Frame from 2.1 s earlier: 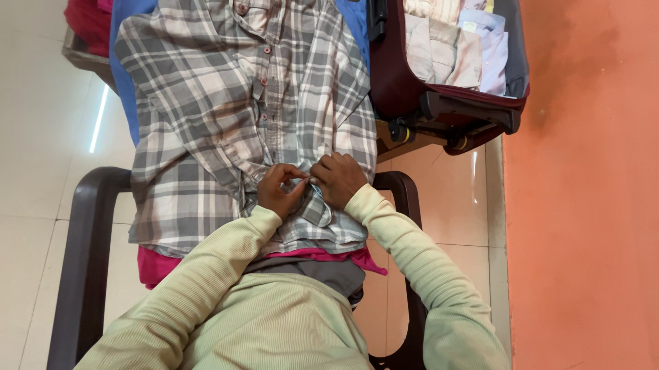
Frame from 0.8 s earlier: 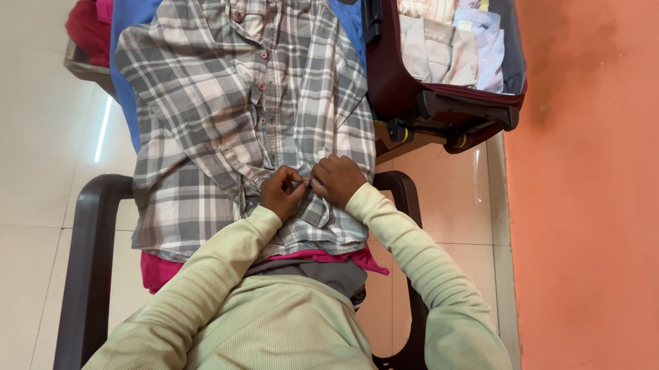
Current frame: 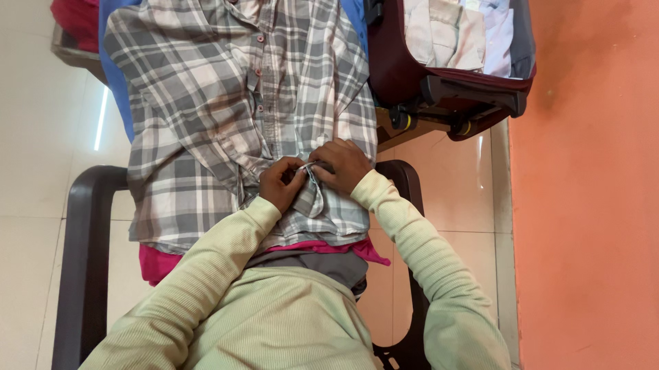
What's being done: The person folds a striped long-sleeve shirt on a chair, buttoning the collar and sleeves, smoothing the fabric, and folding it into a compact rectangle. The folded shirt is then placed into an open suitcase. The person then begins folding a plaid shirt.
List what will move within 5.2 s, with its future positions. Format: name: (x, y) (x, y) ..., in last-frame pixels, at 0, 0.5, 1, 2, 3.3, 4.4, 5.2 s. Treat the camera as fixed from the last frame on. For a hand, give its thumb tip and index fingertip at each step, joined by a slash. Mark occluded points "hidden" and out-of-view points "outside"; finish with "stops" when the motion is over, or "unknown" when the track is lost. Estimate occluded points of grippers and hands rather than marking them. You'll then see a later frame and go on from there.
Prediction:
left hand: (305, 171)/(303, 165) (297, 185)/(295, 172) (294, 176)/(294, 167) (291, 175)/(295, 170) (297, 176)/(298, 168) (302, 181)/(304, 174) (300, 180)/(301, 173)
right hand: (314, 171)/(314, 160) (326, 152)/(326, 144) (322, 186)/(317, 178) (326, 192)/(325, 182) (306, 182)/(307, 172) (311, 181)/(316, 172) (311, 180)/(312, 172)

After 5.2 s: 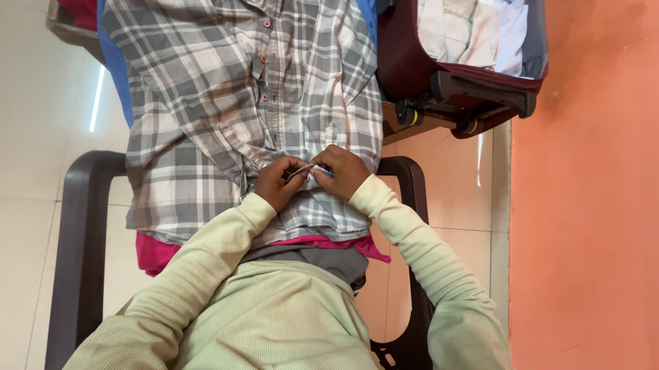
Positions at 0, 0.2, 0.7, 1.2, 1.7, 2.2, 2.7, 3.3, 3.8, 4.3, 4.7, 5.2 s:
left hand: (304, 175)/(304, 167) (305, 178)/(302, 169) (300, 177)/(299, 168) (297, 169)/(298, 162) (297, 173)/(299, 167) (298, 175)/(296, 157) (293, 181)/(300, 156) (295, 178)/(297, 161) (300, 182)/(300, 162) (309, 188)/(310, 161) (324, 190)/(341, 173) (329, 190)/(345, 165)
right hand: (315, 175)/(316, 166) (314, 176)/(318, 168) (309, 174)/(315, 163) (320, 182)/(306, 160) (317, 185)/(307, 165) (320, 164)/(315, 147) (312, 174)/(309, 164) (304, 195)/(319, 169) (316, 181)/(312, 162) (322, 182)/(321, 162) (363, 189)/(365, 171) (363, 190)/(359, 168)

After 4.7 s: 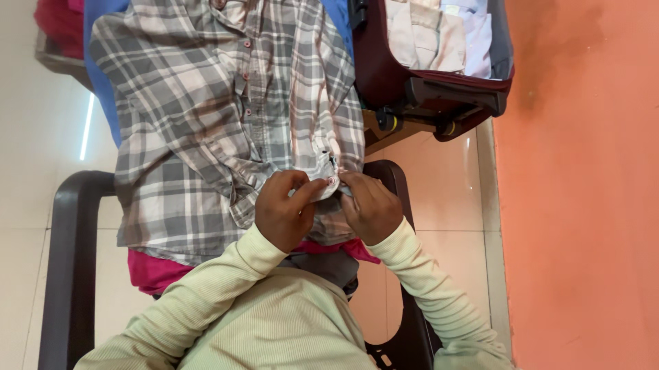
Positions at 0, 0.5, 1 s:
left hand: (307, 197)/(322, 179) (313, 197)/(327, 172) (314, 190)/(325, 166)

